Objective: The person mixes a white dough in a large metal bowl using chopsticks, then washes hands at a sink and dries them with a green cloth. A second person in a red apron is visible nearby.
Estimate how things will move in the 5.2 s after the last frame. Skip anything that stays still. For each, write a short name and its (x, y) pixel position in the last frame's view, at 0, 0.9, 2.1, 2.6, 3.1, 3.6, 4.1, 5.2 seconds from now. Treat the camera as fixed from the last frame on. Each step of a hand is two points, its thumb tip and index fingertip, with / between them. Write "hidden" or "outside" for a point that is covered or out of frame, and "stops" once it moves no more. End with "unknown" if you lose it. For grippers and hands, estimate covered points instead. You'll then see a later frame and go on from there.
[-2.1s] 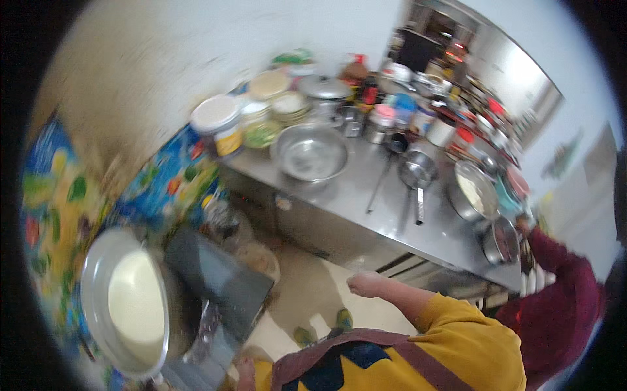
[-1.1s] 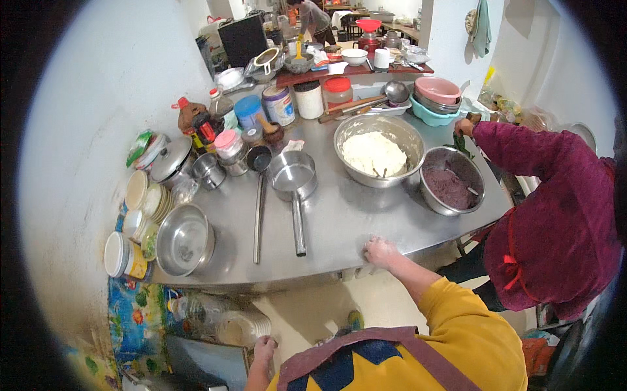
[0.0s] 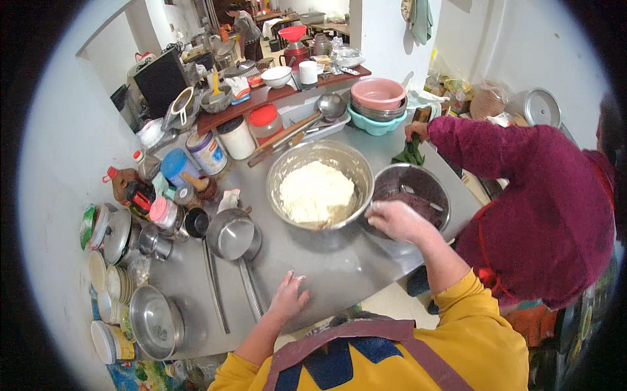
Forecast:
left hand: (307, 294)/(301, 278) (295, 294)/(277, 277) (296, 287)/(286, 278) (292, 285)/(288, 278) (291, 286)/(284, 275) (291, 282)/(284, 272) (366, 255)/(380, 259) (471, 367)/(470, 367)
right hand: (372, 221)/(370, 216) (321, 138)/(320, 139) (321, 137)/(317, 133) (363, 161)/(354, 151) (397, 256)/(393, 243) (401, 313)/(400, 303) (440, 340)/(440, 341) outside

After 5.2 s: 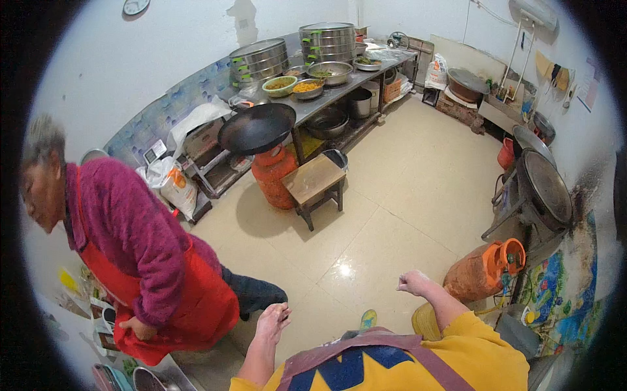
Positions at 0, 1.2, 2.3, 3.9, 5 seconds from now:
left hand: (281, 307)/(283, 307) (409, 130)/(411, 132) (461, 94)/(461, 95) (498, 91)/(498, 94) (502, 109)/(502, 110)
right hand: (396, 291)/(403, 287) (470, 240)/(470, 247) (500, 152)/(500, 157) (509, 91)/(511, 93) (508, 91)/(509, 91)

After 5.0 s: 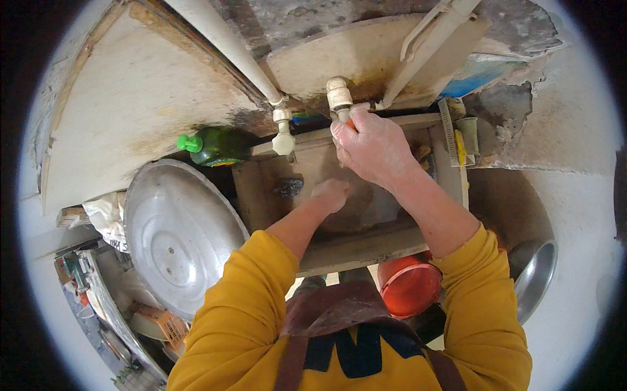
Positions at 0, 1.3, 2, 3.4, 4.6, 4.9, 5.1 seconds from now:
left hand: (343, 193)/(344, 193) (350, 162)/(358, 165) (347, 170)/(339, 163) (339, 174)/(334, 171) (334, 163)/(344, 164) (338, 172)/(348, 171) (334, 163)/(343, 167)
right hand: (342, 137)/(345, 130) (324, 169)/(321, 163) (326, 183)/(327, 177) (336, 173)/(327, 175) (332, 164)/(329, 164) (337, 163)/(333, 174) (322, 173)/(330, 177)

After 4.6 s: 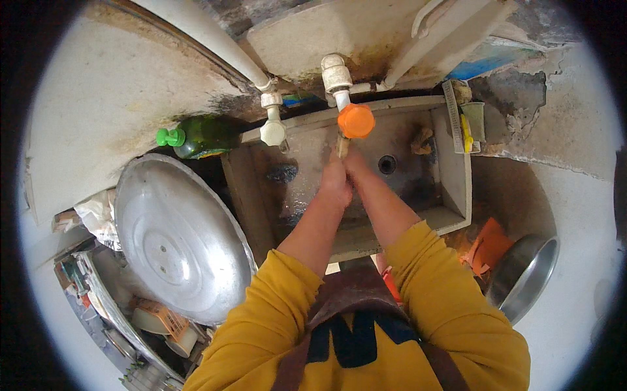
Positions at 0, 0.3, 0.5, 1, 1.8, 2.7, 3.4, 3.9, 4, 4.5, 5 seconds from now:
left hand: (331, 149)/(342, 149) (336, 158)/(346, 157) (331, 148)/(340, 153) (328, 156)/(333, 147) (360, 164)/(354, 149) (354, 172)/(355, 152) (349, 187)/(342, 159) (346, 189)/(332, 155) (346, 188)/(331, 153) (349, 191)/(337, 157) (351, 186)/(344, 160)
right hand: (329, 149)/(325, 149) (334, 148)/(329, 159) (317, 160)/(327, 163) (341, 153)/(331, 149) (319, 174)/(319, 168) (336, 136)/(320, 142) (332, 160)/(330, 159) (335, 167)/(328, 161) (335, 167)/(328, 160) (339, 163)/(335, 160) (330, 163)/(330, 157)

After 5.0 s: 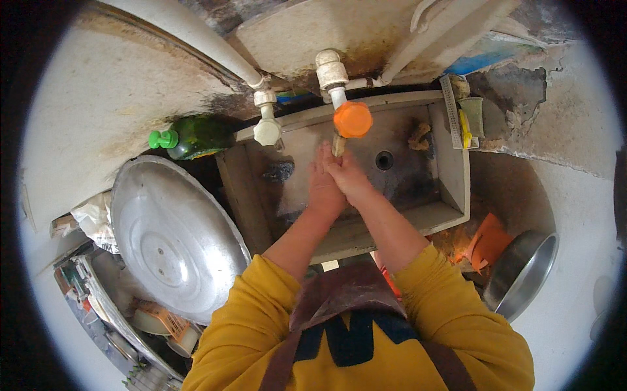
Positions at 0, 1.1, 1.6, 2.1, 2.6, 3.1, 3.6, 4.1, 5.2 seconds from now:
left hand: (348, 183)/(341, 157) (342, 165)/(334, 161) (338, 177)/(334, 171) (348, 177)/(347, 169) (315, 144)/(326, 143) (312, 147)/(334, 149) (355, 181)/(378, 190) (332, 150)/(345, 149) (338, 144)/(329, 141)
right hand: (326, 161)/(327, 154) (327, 143)/(324, 151) (321, 151)/(318, 155) (308, 181)/(307, 179) (333, 154)/(324, 148) (323, 147)/(325, 143) (351, 130)/(341, 127) (341, 143)/(329, 149) (333, 146)/(324, 146)

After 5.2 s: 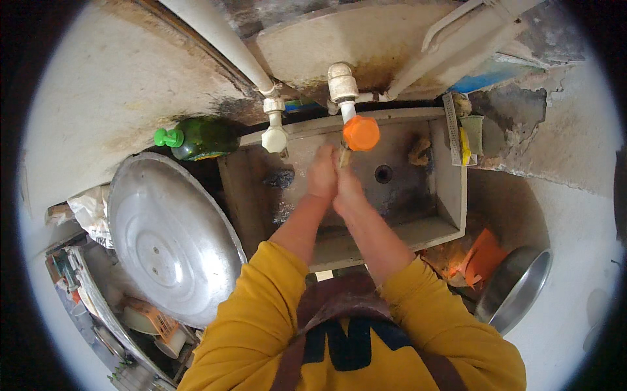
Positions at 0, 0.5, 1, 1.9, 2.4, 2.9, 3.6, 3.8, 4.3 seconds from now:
orange tap knob: (361, 133) (361, 133) (361, 133) (361, 133) (357, 130) (388, 93) hidden hidden hidden
left hand: (340, 155)/(332, 152) (325, 159)/(323, 152) (338, 160)/(338, 150) (333, 168)/(325, 155) (328, 238)/(330, 211) (326, 261)/(327, 246) (241, 327)/(226, 308) (215, 360)/(205, 349) outside
right hand: (336, 157)/(327, 156) (307, 181)/(319, 167) (337, 150)/(335, 152) (373, 192)/(368, 170) (349, 128)/(361, 106) (372, 79)/(390, 73) (267, 288)/(272, 269) (247, 296)/(251, 282) (207, 348)/(203, 339)

